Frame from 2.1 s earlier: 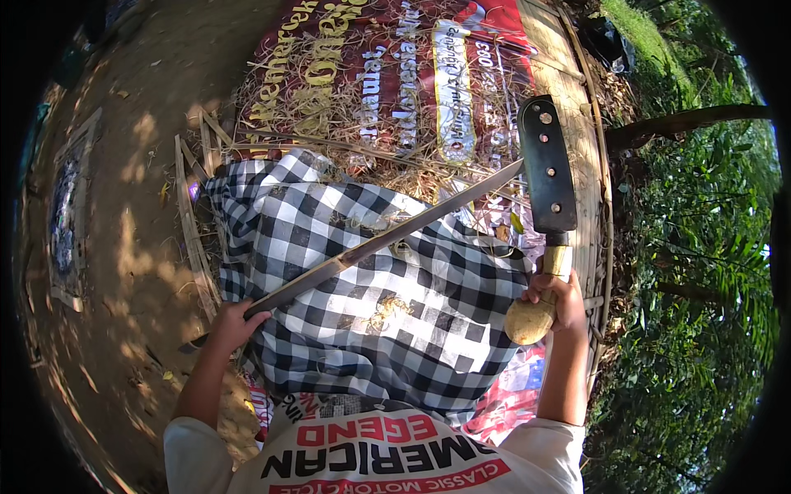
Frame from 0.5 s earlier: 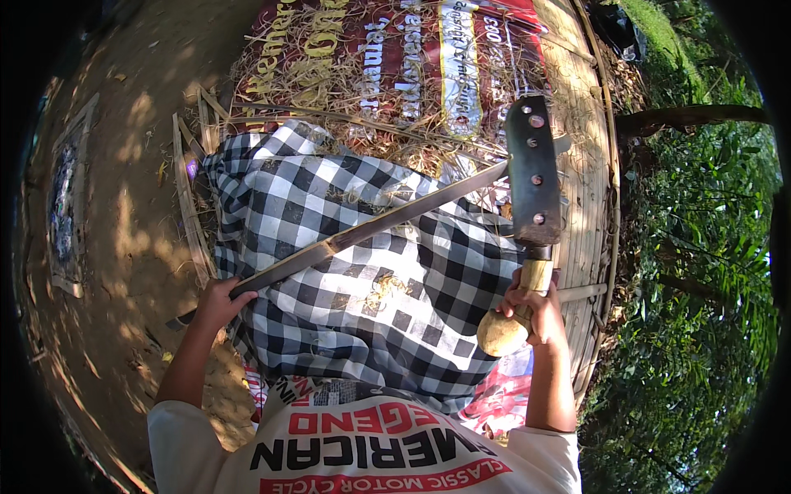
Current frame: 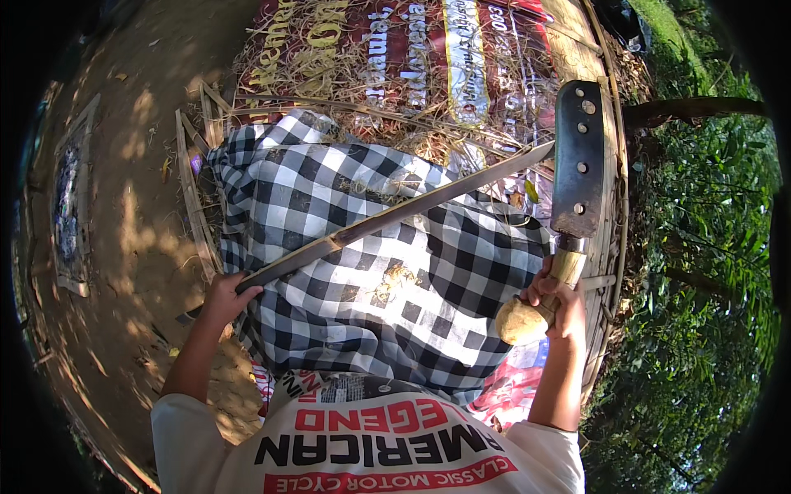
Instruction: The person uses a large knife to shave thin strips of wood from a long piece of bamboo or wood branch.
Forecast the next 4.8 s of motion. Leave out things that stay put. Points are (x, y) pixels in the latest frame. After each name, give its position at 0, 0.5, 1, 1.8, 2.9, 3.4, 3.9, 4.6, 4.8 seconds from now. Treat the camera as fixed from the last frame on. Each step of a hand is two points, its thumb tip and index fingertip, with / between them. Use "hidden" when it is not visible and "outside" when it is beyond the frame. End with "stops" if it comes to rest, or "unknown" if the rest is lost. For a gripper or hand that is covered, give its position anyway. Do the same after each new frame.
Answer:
large knife with perforated blade and wooden handle: (575, 212) (526, 229) (543, 229) (487, 253) (414, 265) (365, 281) (492, 228) (545, 212) (595, 196)
long flat bamboo strip: (377, 222) (367, 229) (373, 226) (363, 231) (369, 227) (377, 207) (367, 200) (374, 214) (379, 212)
right hand: (544, 287)/(545, 267) (519, 307)/(515, 290) (510, 301)/(511, 280) (473, 335)/(473, 314) (423, 352)/(419, 336) (402, 357)/(394, 346) (469, 304)/(470, 297) (518, 272)/(514, 265) (552, 267)/(554, 259)

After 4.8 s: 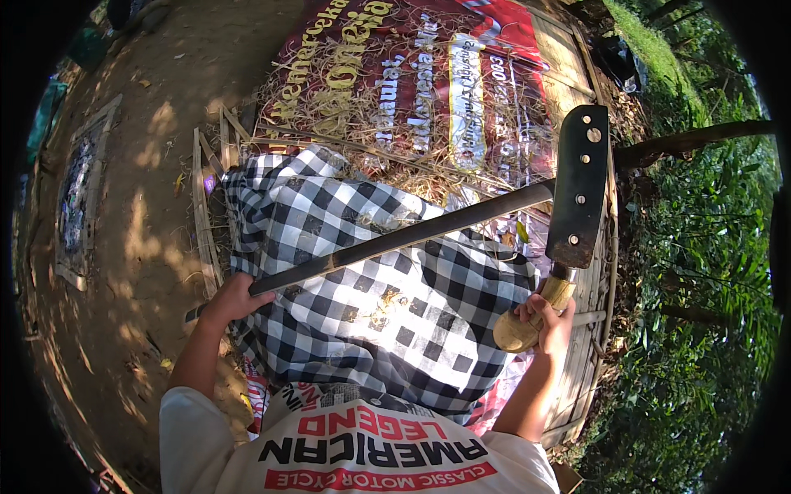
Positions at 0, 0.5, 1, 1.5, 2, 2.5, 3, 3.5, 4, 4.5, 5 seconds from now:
large knife with perforated blade and wooden handle: (575, 230) (506, 262) (531, 247) (537, 256) (514, 254) (505, 241) (509, 232) (500, 229) (520, 242) (518, 238) (428, 261)
right hand: (535, 295)/(538, 288) (473, 347)/(480, 333) (487, 325)/(495, 311) (493, 335)/(502, 322) (488, 344)/(494, 331) (466, 329)/(474, 318) (475, 329)/(483, 315) (476, 322)/(482, 308) (488, 325)/(493, 309) (478, 324)/(483, 311) (425, 351)/(426, 337)

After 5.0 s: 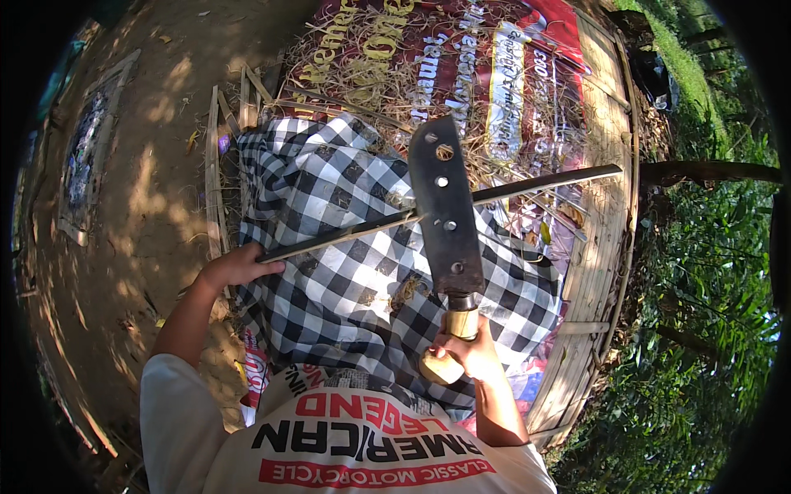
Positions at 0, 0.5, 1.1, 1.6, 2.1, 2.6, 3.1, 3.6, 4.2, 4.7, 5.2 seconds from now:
large knife with perforated blade and wooden handle: (454, 251) (434, 243) (442, 241) (380, 268) (488, 232) (389, 222) (486, 177) (613, 177) (557, 160) (414, 222) (458, 215)
long flat bamboo strip: (402, 219) (402, 219) (400, 206) (403, 208) (399, 200) (379, 196) (379, 196) (378, 197) (378, 214) (381, 220) (381, 211)
left hand: (282, 268)/(259, 260) (288, 269)/(262, 262) (294, 266)/(265, 263) (295, 267)/(267, 260) (293, 267)/(265, 258) (294, 270)/(273, 271) (295, 270)/(276, 283) (276, 284)/(258, 285) (269, 296)/(253, 299) (265, 300)/(260, 298) (267, 299)/(264, 294)
right hand: (440, 343)/(442, 328) (421, 339)/(423, 324) (427, 332)/(427, 322) (392, 351)/(388, 340) (456, 315)/(467, 313) (442, 271)/(445, 250) (526, 228)/(532, 215) (617, 215)/(618, 218) (537, 225)/(547, 218) (467, 270)/(476, 255) (512, 254)/(518, 242)

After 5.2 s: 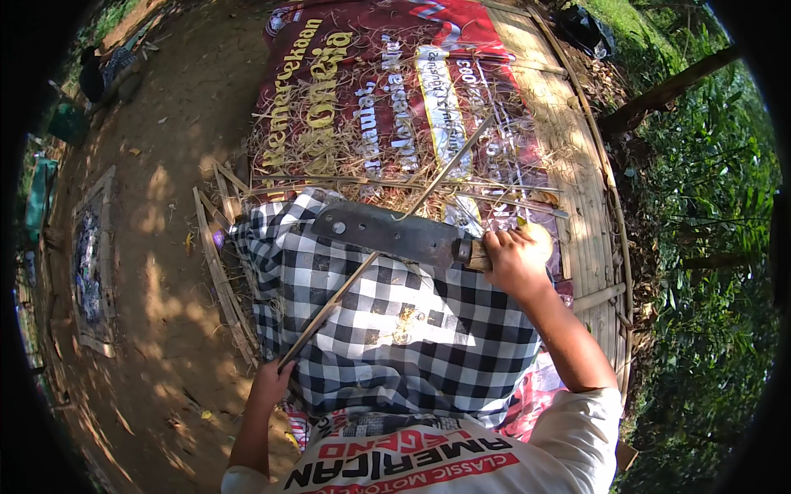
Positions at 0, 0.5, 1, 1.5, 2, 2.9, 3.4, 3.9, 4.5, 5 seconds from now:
large knife with perforated blade and wooden handle: (431, 243) (470, 218) (580, 181) (406, 240) (552, 163) (434, 206) (610, 185) (488, 201) (483, 206) (499, 220)
long flat bamboo strip: (370, 261) (369, 268) (365, 267) (343, 263) (352, 261) (353, 273) (339, 273) (349, 254) (374, 266) (395, 263)
left hand: (292, 364)/(289, 361) (295, 361)/(289, 362) (291, 370)/(286, 372) (284, 365)/(279, 382) (283, 372)/(278, 382) (279, 367)/(273, 374) (281, 381)/(277, 389) (290, 365)/(287, 380) (300, 343)/(289, 354) (301, 343)/(289, 351)
right hand: (492, 260)/(493, 248) (529, 224)/(535, 221) (591, 234)/(596, 228) (460, 264)/(461, 251) (570, 201)/(573, 201) (484, 235)/(486, 227) (612, 231)/(616, 233) (514, 263)/(524, 245) (486, 285)/(489, 262) (508, 290)/(505, 275)

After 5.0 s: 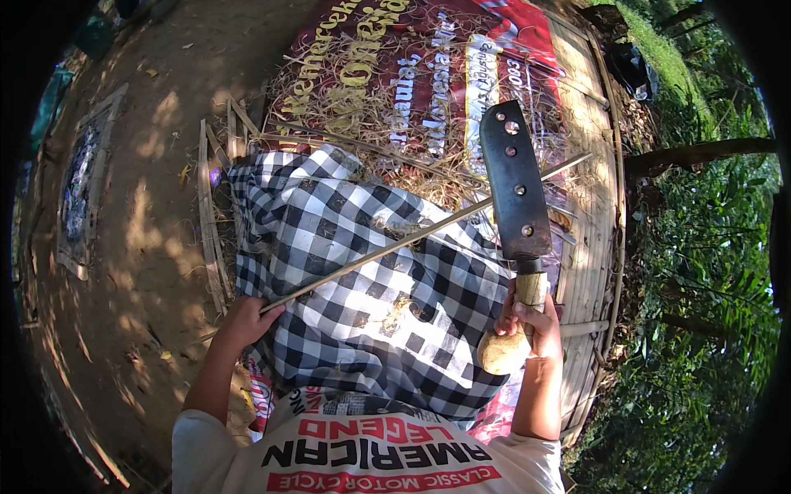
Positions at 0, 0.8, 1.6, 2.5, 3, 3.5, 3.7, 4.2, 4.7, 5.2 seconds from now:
large knife with perforated blade and wooden handle: (523, 232) (480, 271) (478, 272) (397, 309) (392, 314) (433, 292) (384, 318) (405, 304) (463, 296) (557, 242)
long flat bamboo strip: (398, 245) (394, 249) (395, 244) (386, 245) (388, 241) (384, 242) (384, 245) (374, 243) (385, 237) (392, 246)
right hand: (515, 305)/(514, 289) (478, 348)/(480, 330) (458, 357)/(459, 339) (420, 387)/(415, 370) (416, 391)/(408, 374) (430, 380)/(424, 360) (414, 394)/(407, 377) (418, 390)/(412, 376) (463, 383)/(455, 362) (526, 306)/(528, 293)

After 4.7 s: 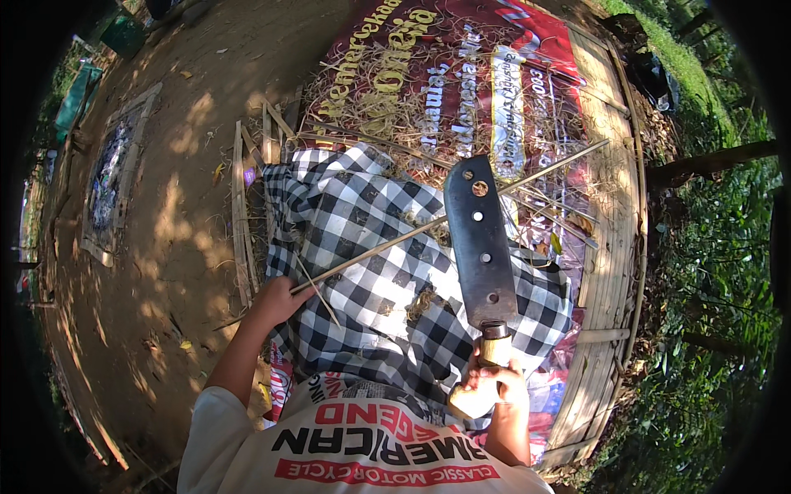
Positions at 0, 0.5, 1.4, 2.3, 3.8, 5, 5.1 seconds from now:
large knife with perforated blade and wooden handle: (487, 287) (576, 236) (598, 257) (577, 239) (555, 251) (509, 262) (458, 272)
long flat bamboo strip: (414, 232) (421, 242) (420, 255) (432, 243) (426, 240) (428, 241) (420, 249)
right hand: (483, 373)/(477, 352) (547, 298)/(549, 286) (564, 320)/(565, 303) (570, 332)/(572, 298) (523, 323)/(530, 304) (479, 340)/(488, 322) (460, 350)/(468, 327)

